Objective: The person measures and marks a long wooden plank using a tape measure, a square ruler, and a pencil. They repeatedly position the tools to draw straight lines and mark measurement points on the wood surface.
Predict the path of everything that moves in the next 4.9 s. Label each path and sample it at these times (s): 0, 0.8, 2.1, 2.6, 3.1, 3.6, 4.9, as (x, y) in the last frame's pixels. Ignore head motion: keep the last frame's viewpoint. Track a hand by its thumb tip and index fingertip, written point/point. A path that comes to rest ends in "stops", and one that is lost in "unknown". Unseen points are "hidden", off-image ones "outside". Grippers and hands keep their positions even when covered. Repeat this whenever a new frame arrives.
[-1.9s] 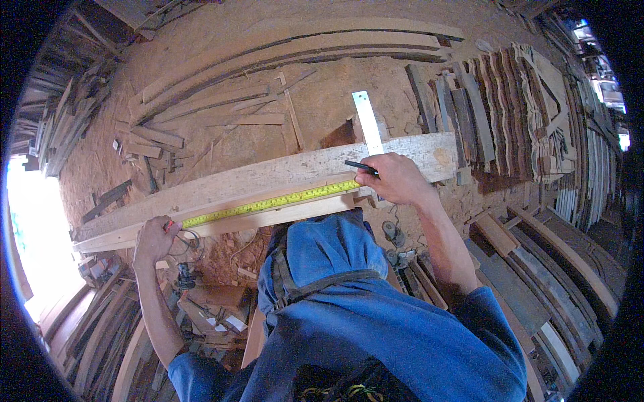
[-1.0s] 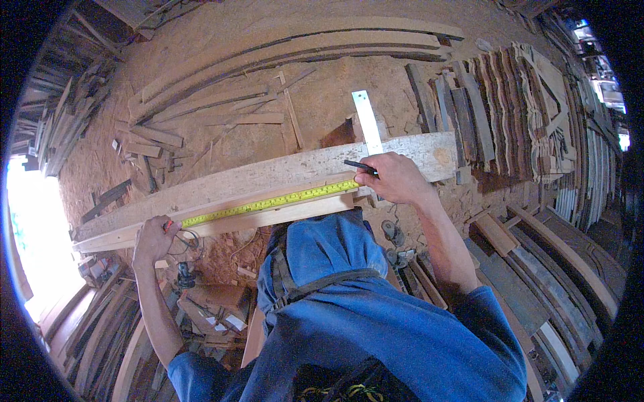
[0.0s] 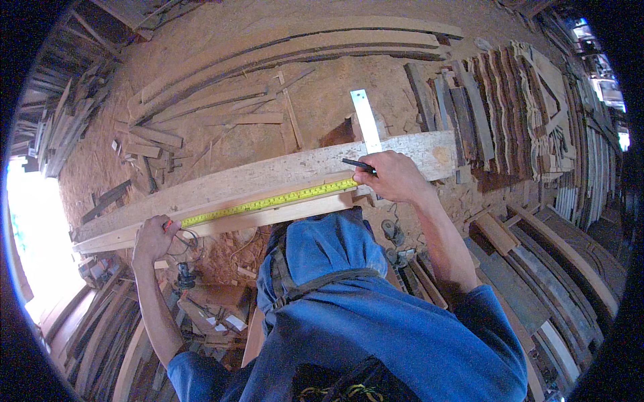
red tape measure with yellow blade: (169, 225) (169, 226) (178, 216) (173, 229) (132, 241) (137, 253) (140, 257)
black pencil: (360, 165) (359, 165) (382, 149) (346, 170) (259, 83) (266, 108) (259, 137)
long pale wooden plank: hidden hidden (217, 133) (217, 133) (217, 133) (217, 133) (203, 148)
left hand: (177, 224)/(167, 228) (177, 225)/(167, 227) (177, 225)/(169, 222) (170, 236)/(166, 230) (132, 234)/(136, 239) (141, 242)/(141, 250) (143, 247)/(144, 258)

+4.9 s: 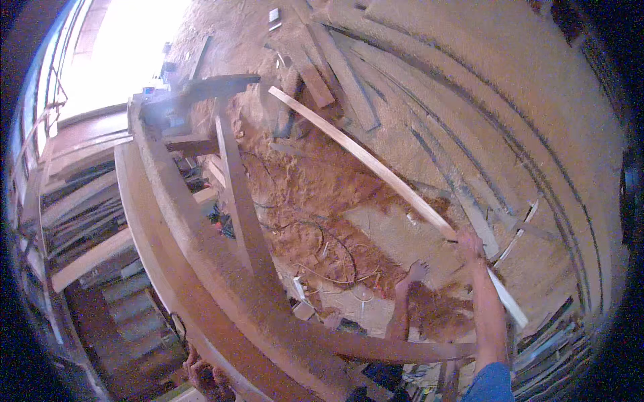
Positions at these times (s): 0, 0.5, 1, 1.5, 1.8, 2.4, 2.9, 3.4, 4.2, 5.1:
red tape measure with yellow blade: (206, 374) (227, 365) (195, 398) outside outside (205, 383) (214, 360) outside outside outside
black pencil: (453, 241) (484, 321) hidden hidden hidden hidden hidden outside outside outside
long pale wooden plank: (392, 181) (345, 217) (102, 329) (85, 356) (102, 364) (130, 336) (180, 305) (216, 335) outside outside
left hand: (217, 364)/(209, 363) (234, 360)/(226, 359) outside/(191, 380) outside outside (179, 387)/(207, 372) (217, 375)/(216, 349) outside outside outside
right hand: (456, 240)/(460, 231) (459, 344)/(480, 321) unknown

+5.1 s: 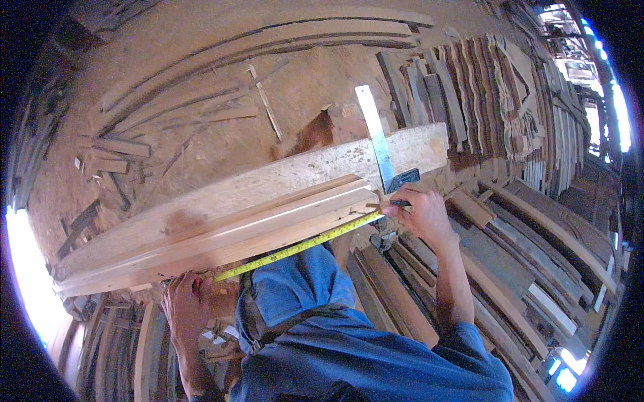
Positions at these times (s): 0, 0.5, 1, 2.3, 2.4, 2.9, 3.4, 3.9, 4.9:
red tape measure with yellow blade: (199, 285) (201, 282) (200, 279) (197, 280) (198, 279) (200, 277) (199, 289) (207, 272) (211, 266)
black pencil: (399, 203) (400, 201) (396, 200) (398, 201) (395, 198) (390, 196) stops
left hand: (207, 282)/(197, 286) (208, 277)/(198, 280) (204, 276)/(196, 281) (199, 276)/(189, 280) (201, 274)/(190, 280) (201, 272)/(191, 279) (197, 285)/(185, 291) (204, 267)/(195, 271) (203, 264)/(193, 271)
right hand: (385, 210)/(395, 203) (387, 205)/(393, 200) (388, 198)/(393, 192) (385, 203)/(387, 193) (383, 202)/(385, 194) (380, 201)/(382, 194) stops

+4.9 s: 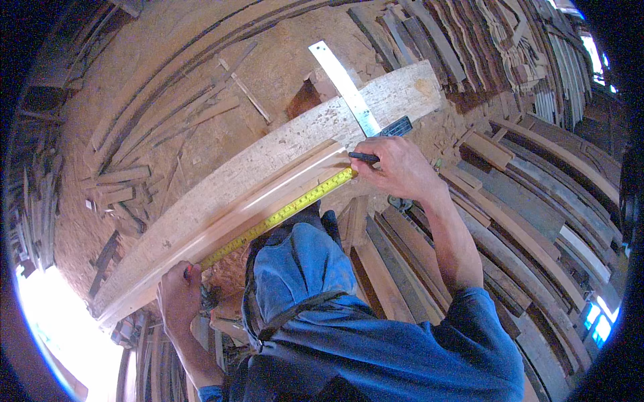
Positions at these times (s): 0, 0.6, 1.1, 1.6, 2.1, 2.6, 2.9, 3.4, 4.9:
red tape measure with yellow blade: (192, 271) (191, 272) (188, 275) (160, 312) (123, 336) (118, 329) (118, 330) (126, 316) (127, 307)
black pencil: (364, 157) (362, 158) (360, 159) (362, 155) (368, 143) (372, 137) (371, 137) (403, 115) (133, 266)
left hand: (196, 269)/(190, 277) (195, 269)/(190, 278) (195, 271)/(189, 282) (167, 302)/(162, 310) (132, 316)/(129, 322) (126, 306)/(123, 313) (130, 305)/(125, 311) (135, 298)/(129, 303) (130, 309)/(128, 307)
right hand: (356, 162)/(362, 158) (355, 164)/(360, 158) (356, 165)/(361, 160) (358, 160)/(364, 155) (365, 154)/(371, 145) (364, 150)/(372, 139) (366, 148)/(374, 137) (392, 125)/(397, 120) (147, 282)/(138, 264)

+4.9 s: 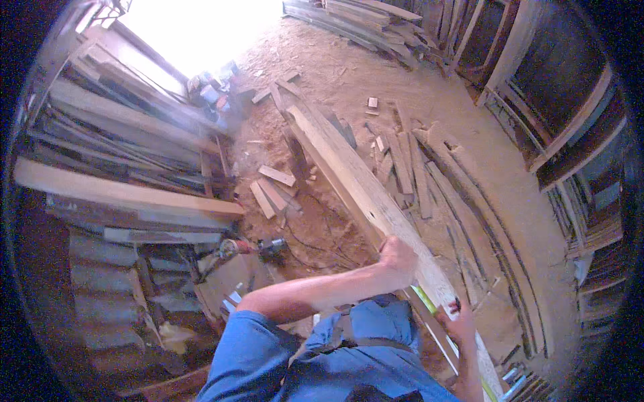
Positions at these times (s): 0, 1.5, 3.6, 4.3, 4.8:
red tape measure with yellow blade: (406, 271) (290, 116) (293, 119) stops
black pencil: (458, 306) (474, 333) (313, 121) stops
left hand: (406, 279)/(396, 264) (293, 116)/(294, 116) stops
right hand: (438, 316)/(453, 306) (452, 350)/(471, 338) (303, 111)/(308, 121) stops

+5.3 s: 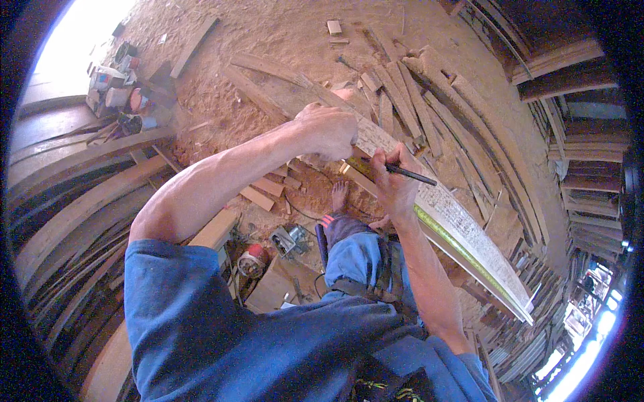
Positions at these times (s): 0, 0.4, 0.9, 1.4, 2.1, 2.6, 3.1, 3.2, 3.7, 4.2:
red tape measure with yellow blade: (344, 153) (342, 151) (319, 190) (358, 262) (444, 312) (495, 306) (506, 304) (509, 305) (531, 302) (535, 302)
black pencil: (404, 173) (431, 186) (462, 305) (490, 327) (509, 338) (518, 343) (525, 340) (526, 337) (526, 331) (527, 331)
left hand: (335, 150)/(337, 147) (338, 149)/(336, 148) (329, 188)/(321, 187) (371, 284)/(364, 266) (437, 316)/(434, 304) (480, 305)/(477, 298) (499, 304)/(495, 298) (501, 302)/(498, 298) (500, 296)/(500, 291) (488, 293)/(486, 290)
right hand: (368, 154)/(384, 154) (420, 164)/(418, 175) (485, 297)/(477, 288) (500, 321)/(500, 313) (509, 352)/(511, 345) (522, 335)/(521, 333) (525, 331)/(522, 330) (525, 328)/(523, 328) stops

